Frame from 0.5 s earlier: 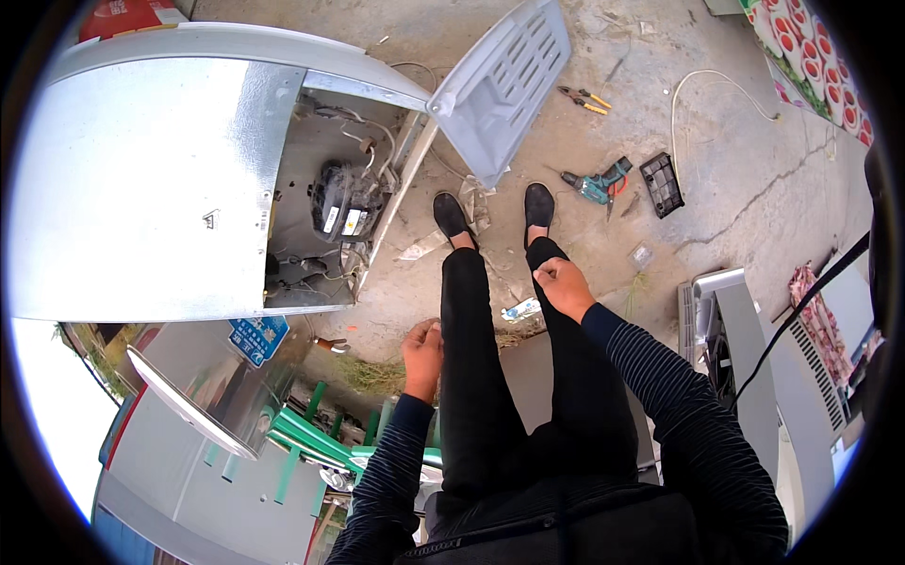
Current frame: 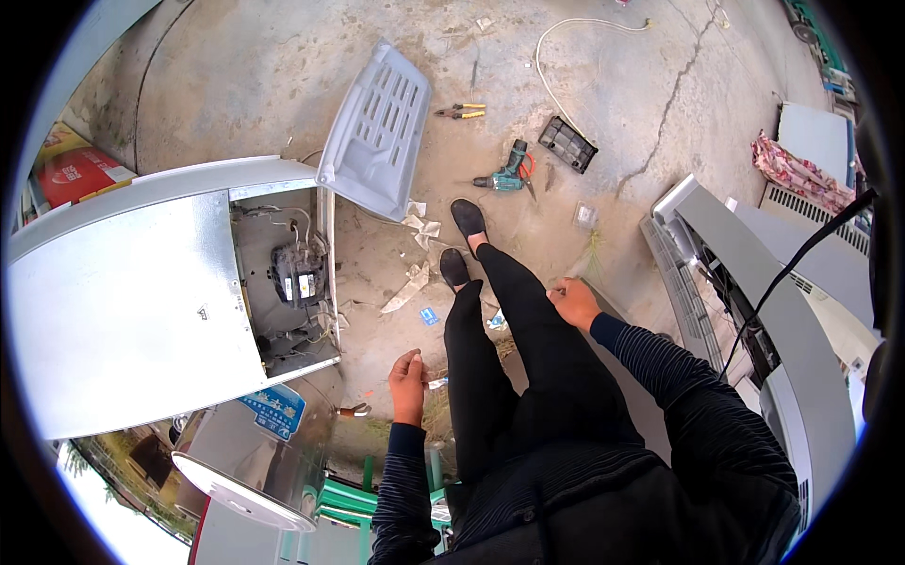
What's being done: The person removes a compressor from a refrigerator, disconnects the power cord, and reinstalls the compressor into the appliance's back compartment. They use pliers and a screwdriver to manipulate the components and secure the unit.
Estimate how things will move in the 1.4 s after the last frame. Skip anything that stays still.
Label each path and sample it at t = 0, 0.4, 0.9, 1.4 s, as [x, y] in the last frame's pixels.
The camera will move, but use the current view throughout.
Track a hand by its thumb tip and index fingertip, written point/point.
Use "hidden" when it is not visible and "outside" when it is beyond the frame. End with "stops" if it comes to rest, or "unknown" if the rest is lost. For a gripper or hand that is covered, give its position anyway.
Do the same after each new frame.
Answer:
left hand: [417, 357]/[419, 352] [375, 429]/[379, 427] [422, 373]/[417, 364] [593, 301]/[602, 287]
right hand: [550, 295]/[555, 296] [508, 342]/[510, 337] [553, 304]/[550, 304] [620, 321]/[624, 306]

